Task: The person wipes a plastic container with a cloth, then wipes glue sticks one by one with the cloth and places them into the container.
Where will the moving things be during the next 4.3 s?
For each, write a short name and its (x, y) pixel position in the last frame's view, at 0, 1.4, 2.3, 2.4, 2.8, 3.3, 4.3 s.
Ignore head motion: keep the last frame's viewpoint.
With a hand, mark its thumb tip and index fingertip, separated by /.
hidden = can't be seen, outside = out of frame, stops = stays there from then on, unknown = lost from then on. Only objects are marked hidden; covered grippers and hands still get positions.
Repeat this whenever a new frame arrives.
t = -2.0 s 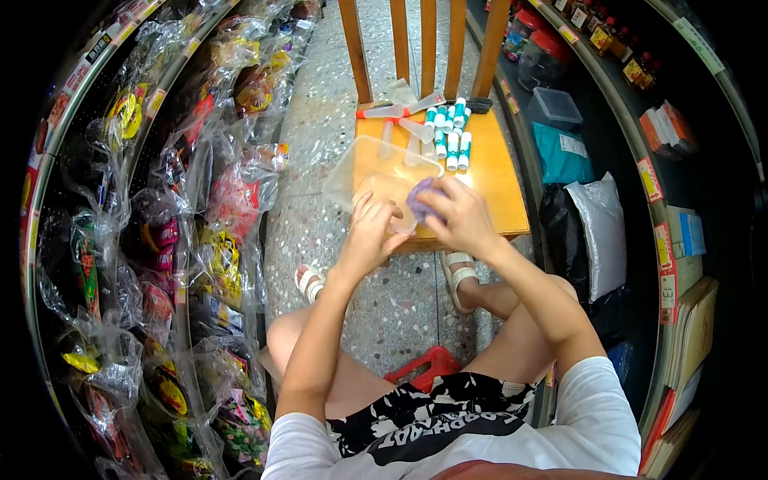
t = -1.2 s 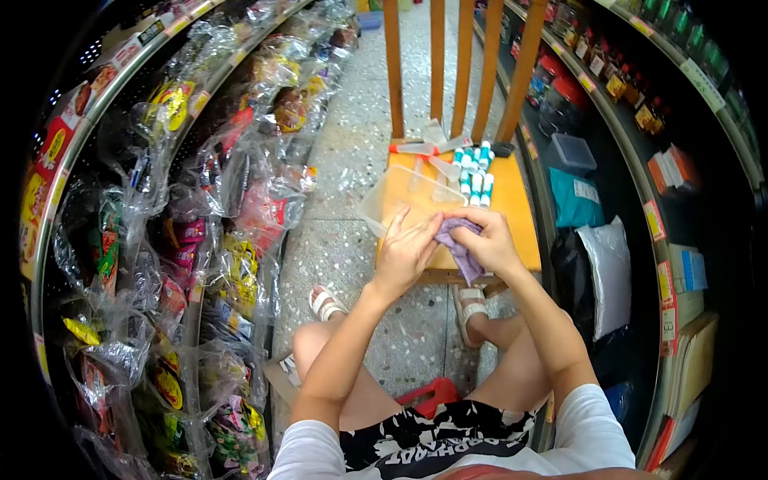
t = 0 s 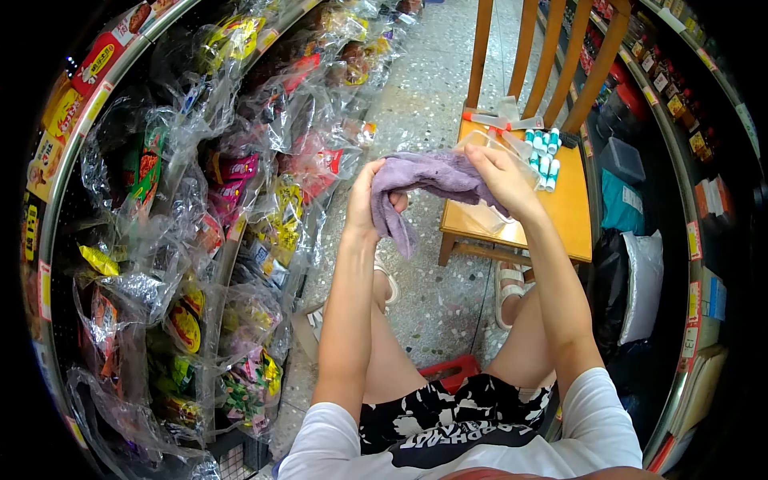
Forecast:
clear plastic container: (494, 182) (494, 182) (494, 182) (494, 182) (501, 173) (488, 177) (471, 169)
purple cloth: (426, 180) (487, 200) (445, 207) (470, 199) (574, 179) (557, 192) (508, 219)
left hand: (377, 158)/(392, 178) (476, 197)/(451, 161) (428, 162)/(434, 156) (440, 161)/(441, 150) (538, 204)/(530, 192) (488, 222)/(490, 212) (481, 224)/(484, 207)
right hand: (462, 154)/(454, 161) (505, 141)/(482, 142) (445, 195)/(454, 160) (476, 184)/(476, 157) (581, 169)/(581, 149) (564, 183)/(558, 166) (504, 207)/(493, 195)

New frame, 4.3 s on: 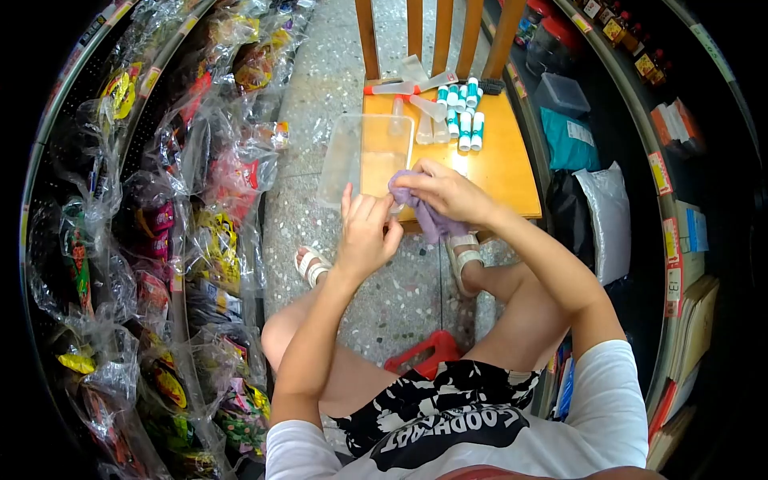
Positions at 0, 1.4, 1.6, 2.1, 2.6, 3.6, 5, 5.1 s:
clear plastic container: (367, 161) (382, 167) (378, 167) (356, 172) (358, 182) (365, 157) (365, 174) (364, 173)
purple cloth: (422, 206) (444, 181) (450, 174) (428, 217) (430, 242) (435, 167) (431, 216) (425, 215)
left hand: (393, 220)/(391, 200) (390, 217)/(376, 220) (379, 213)/(363, 217) (381, 205)/(385, 185) (375, 223)/(380, 213) (373, 206)/(380, 202) (379, 230)/(379, 219) (375, 224)/(377, 212)
right hand: (415, 193)/(397, 184) (440, 161)/(424, 150) (443, 154)/(429, 144) (416, 199)/(404, 189) (417, 224)/(403, 210) (426, 147)/(409, 143) (429, 208)/(408, 198) (424, 209)/(407, 197)

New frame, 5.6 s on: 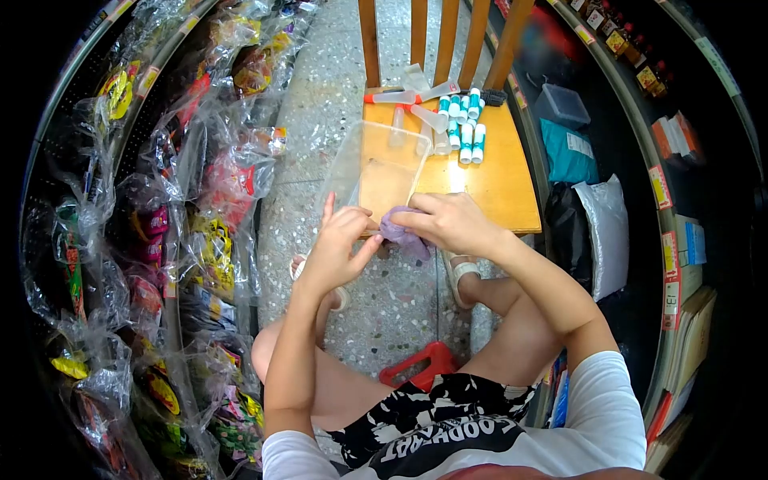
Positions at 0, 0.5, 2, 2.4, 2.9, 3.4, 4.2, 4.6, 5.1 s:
clear plastic container: (378, 176) (376, 178) (376, 171) (417, 185) (428, 193) (424, 202) (421, 213) (417, 212) (416, 222)
purple cloth: (404, 230) (446, 172) (405, 189) (387, 193) (367, 200) (383, 214) (386, 219) (385, 218) (372, 223)
left hand: (377, 238)/(373, 232) (377, 237)/(370, 231) (365, 206)/(317, 172) (393, 224)/(341, 178) (394, 233)/(351, 175) (382, 226)/(350, 172) (381, 232)/(354, 179) (372, 226)/(352, 173) (375, 227)/(351, 173)
right hand: (417, 231)/(400, 218) (446, 155)/(432, 145) (404, 147)/(407, 127) (393, 162)/(408, 144) (370, 200)/(361, 183) (393, 213)/(375, 193) (388, 212)/(374, 199) (394, 211)/(376, 182) (382, 229)/(372, 218)

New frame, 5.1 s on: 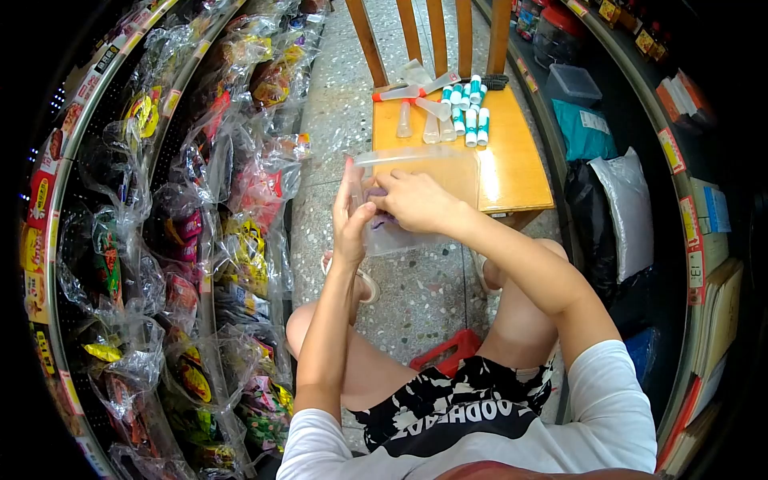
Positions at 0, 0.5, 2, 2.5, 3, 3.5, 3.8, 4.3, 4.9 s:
clear plastic container: (415, 199) (419, 193) (425, 180) (421, 185) (405, 195) (417, 196) (404, 203) (413, 179) (421, 161)
purple cloth: (379, 206) (397, 210) (387, 183) (383, 191) (392, 204) (401, 213) (401, 227) (401, 192) (401, 180)
left hand: (374, 204)/(355, 162) (337, 178)/(346, 172) (379, 202)/(363, 167) (361, 201)/(364, 170) (352, 192)/(351, 163) (362, 194)/(365, 166) (351, 188)/(358, 162) (365, 188)/(364, 172) (418, 227)/(385, 165)
right hand: (389, 211)/(380, 202) (404, 213)/(392, 207) (395, 179)/(386, 153) (388, 204)/(372, 187) (400, 208)/(386, 200) (391, 202)/(375, 188) (401, 223)/(395, 218) (406, 196)/(400, 181) (406, 178)/(391, 144)

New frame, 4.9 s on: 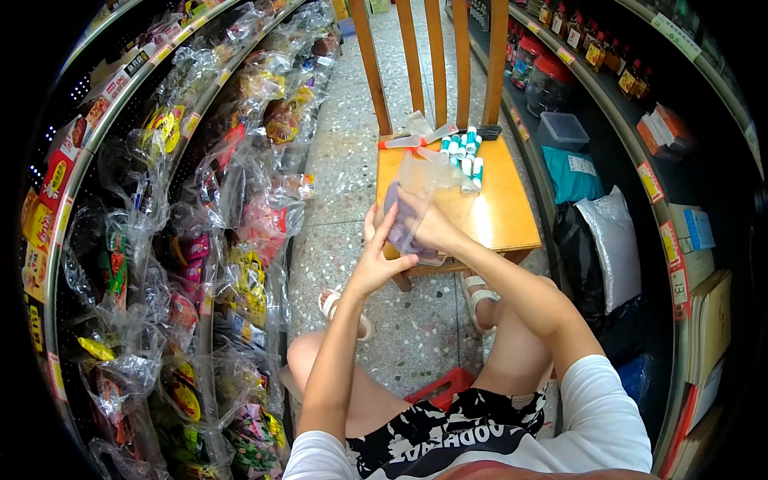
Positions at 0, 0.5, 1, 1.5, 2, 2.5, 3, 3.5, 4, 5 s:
clear plastic container: (422, 204) (438, 209) (427, 219) (423, 228) (429, 230) (417, 234) (417, 228) (416, 219) (411, 207) (406, 207)
purple cloth: (403, 221) (408, 227) (390, 247) (409, 260) (401, 255) (397, 254) (399, 239) (399, 238) (385, 239) hidden
left hand: (418, 262)/(391, 206) (398, 239)/(387, 206) (379, 239)/(383, 212) (370, 236)/(380, 211) (376, 237)/(388, 217) (356, 215)/(358, 207) (389, 246)/(379, 225) (388, 234)/(388, 229) (374, 221)/(383, 225) (345, 233)/(339, 226)
right hand: (408, 219)/(396, 188) (412, 205)/(413, 174) (394, 245)/(382, 234) (406, 252)/(398, 251) (396, 248)/(385, 239) (407, 256)/(386, 250) (401, 237)/(387, 222) (404, 227)/(392, 213) (393, 240)/(382, 226) (381, 241)/(372, 231)

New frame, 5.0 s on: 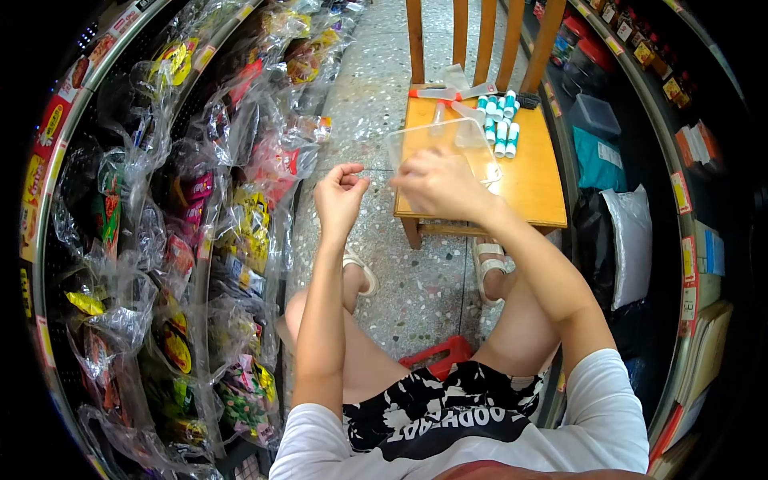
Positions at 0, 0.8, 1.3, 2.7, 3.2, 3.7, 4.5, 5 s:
clear plastic container: (443, 161) (461, 177) (460, 187) (458, 190) (456, 186) (446, 188) (440, 166) (449, 176)
purple cloth: hidden (430, 185) (421, 196) (435, 201) (447, 221) (444, 248) (448, 179) (437, 211)
left hand: (368, 181)/(361, 172) (425, 209)/(419, 187) (418, 210)/(407, 169) (417, 218)/(402, 165) (428, 230)/(405, 159) (428, 243)/(397, 162) (406, 182)/(389, 144) (420, 204)/(408, 143)
right hand: (410, 194)/(401, 181) (426, 198)/(425, 167) (428, 202)/(411, 190) (440, 203)/(427, 199) (440, 200)/(436, 194) (436, 226)/(410, 219) (452, 165)/(446, 145) (435, 197)/(432, 192)

